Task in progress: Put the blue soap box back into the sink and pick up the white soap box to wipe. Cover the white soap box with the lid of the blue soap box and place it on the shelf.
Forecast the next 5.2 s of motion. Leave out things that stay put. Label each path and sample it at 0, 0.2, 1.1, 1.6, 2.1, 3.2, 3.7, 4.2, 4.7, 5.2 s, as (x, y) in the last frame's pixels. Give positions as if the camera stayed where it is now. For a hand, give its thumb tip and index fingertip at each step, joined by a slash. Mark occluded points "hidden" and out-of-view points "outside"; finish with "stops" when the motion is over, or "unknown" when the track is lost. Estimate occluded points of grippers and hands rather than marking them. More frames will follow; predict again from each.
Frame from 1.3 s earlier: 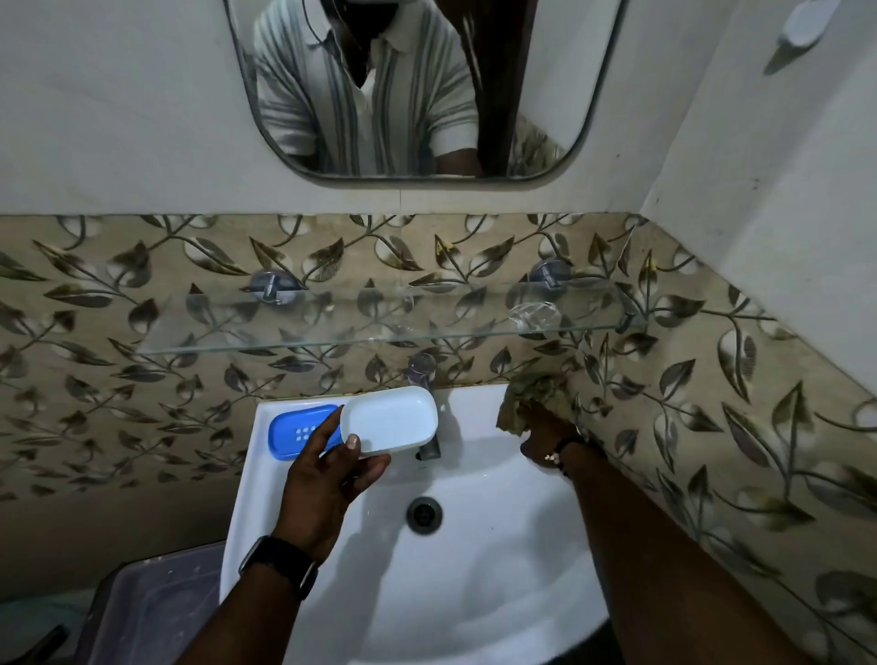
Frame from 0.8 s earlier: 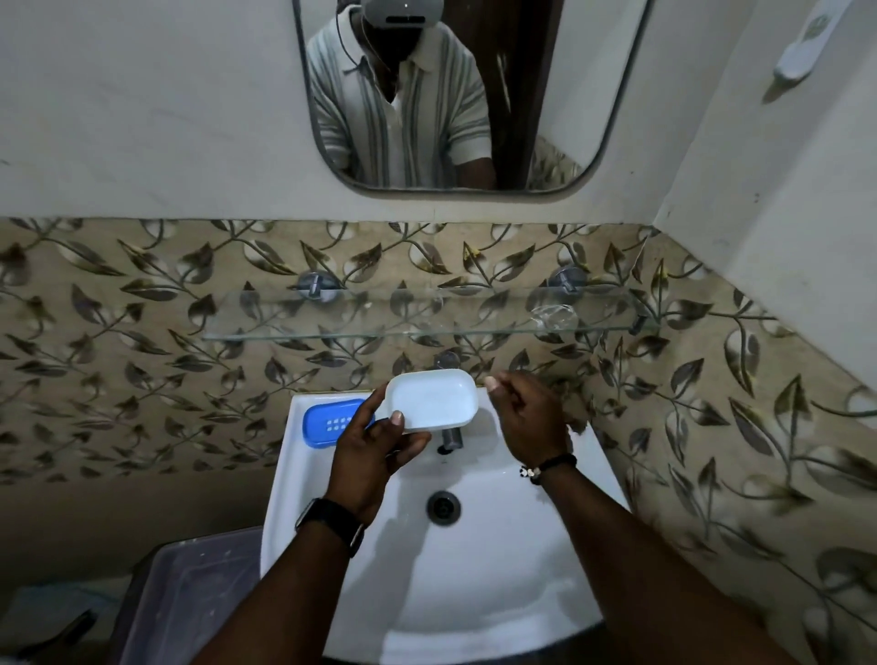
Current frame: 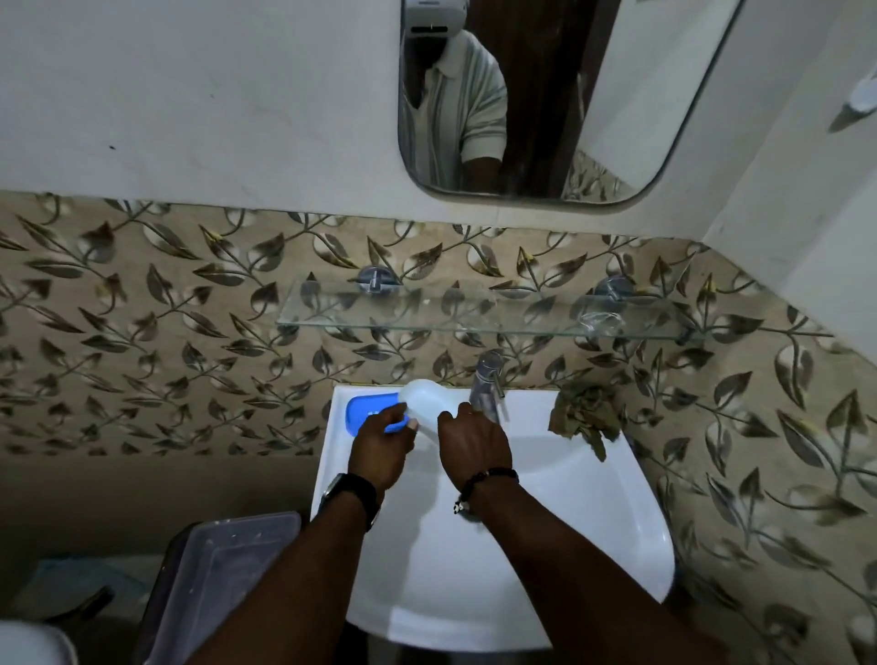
white soap box half: (428, 403) (434, 404) (385, 411) (329, 421) (344, 417) hidden (399, 382) (398, 372) (408, 372) (409, 374)
blue perforated soap box half: (375, 411) (375, 411) (375, 411) (386, 421) (408, 377) (375, 409) (400, 405) (398, 399) (402, 402) (409, 399)
left hand: (417, 425)/(414, 409) (432, 439)/(429, 423) (365, 414)/(376, 413) (303, 429)/(314, 427) (321, 428)/(332, 425) (359, 414)/(362, 394) (389, 396)/(365, 361) (379, 384)/(369, 349) (386, 385)/(378, 345) (388, 383)/(377, 344)
right hand: (460, 471)/(452, 460) (446, 471)/(447, 461) (439, 442)/(424, 416) (421, 445)/(410, 438) (434, 380)/(432, 368) (388, 408)/(389, 394) (410, 416)/(418, 368) (418, 419)/(431, 361) (423, 396)/(425, 359) (433, 403)/(432, 357)

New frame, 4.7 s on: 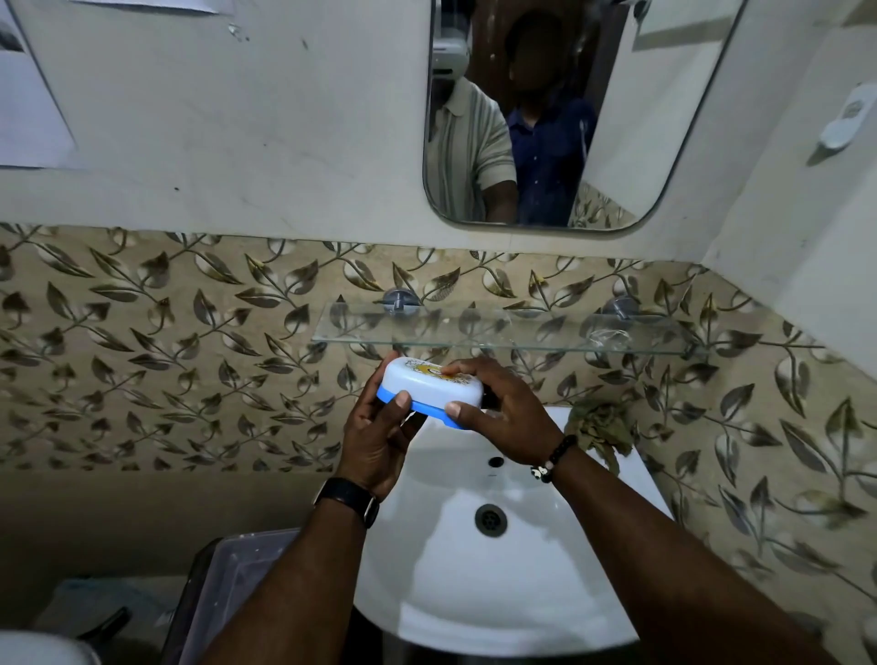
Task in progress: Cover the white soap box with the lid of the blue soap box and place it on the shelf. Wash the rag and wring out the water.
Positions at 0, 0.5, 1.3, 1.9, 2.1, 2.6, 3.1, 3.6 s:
white soap box half: (432, 383) (432, 385) (508, 293) (515, 307) stops
blue perforated soap box half: (426, 410) (432, 408) (508, 320) (513, 329) stops
olive green rag: (600, 429) (600, 429) (600, 429) (600, 429) (600, 429) (610, 414) (601, 432) (616, 436)
left hand: (415, 391)/(405, 358) (417, 390)/(404, 357) (501, 311)/(479, 273) (505, 327)/(491, 291) (568, 395)/(570, 376) (593, 439)/(587, 444) (592, 424)/(588, 433) (616, 420)/(610, 425)
right hand: (448, 402)/(448, 369) (456, 409)/(455, 368) (526, 316)/(533, 282) (563, 323)/(562, 296) (624, 366)/(631, 359) (637, 423)/(636, 423) (606, 427)/(611, 424) (620, 433)/(632, 430)

